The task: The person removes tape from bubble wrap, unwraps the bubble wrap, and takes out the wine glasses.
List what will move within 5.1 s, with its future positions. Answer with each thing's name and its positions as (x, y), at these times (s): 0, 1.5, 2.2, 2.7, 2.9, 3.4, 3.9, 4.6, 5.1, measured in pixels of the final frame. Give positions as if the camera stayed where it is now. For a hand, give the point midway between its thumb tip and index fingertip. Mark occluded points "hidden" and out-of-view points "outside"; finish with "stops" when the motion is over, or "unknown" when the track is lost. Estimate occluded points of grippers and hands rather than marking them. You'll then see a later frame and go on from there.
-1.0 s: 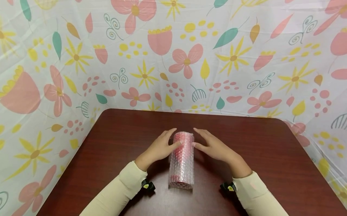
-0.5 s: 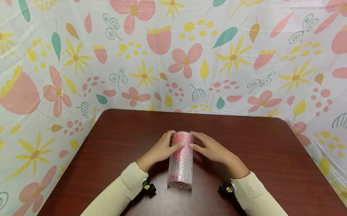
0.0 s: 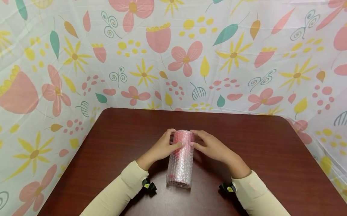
bubble-wrapped red cylindrical bundle: (181, 158) (179, 151) stops
left hand: (186, 137) (182, 129) stops
right hand: (196, 138) (199, 130) (200, 129) (202, 129) (203, 129) (202, 130) (203, 131) stops

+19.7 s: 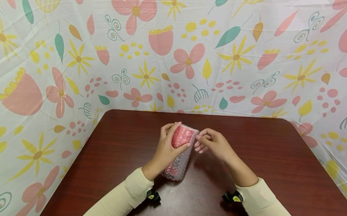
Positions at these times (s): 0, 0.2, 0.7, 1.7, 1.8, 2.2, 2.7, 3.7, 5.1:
left hand: (192, 133) (190, 132) (185, 130) stops

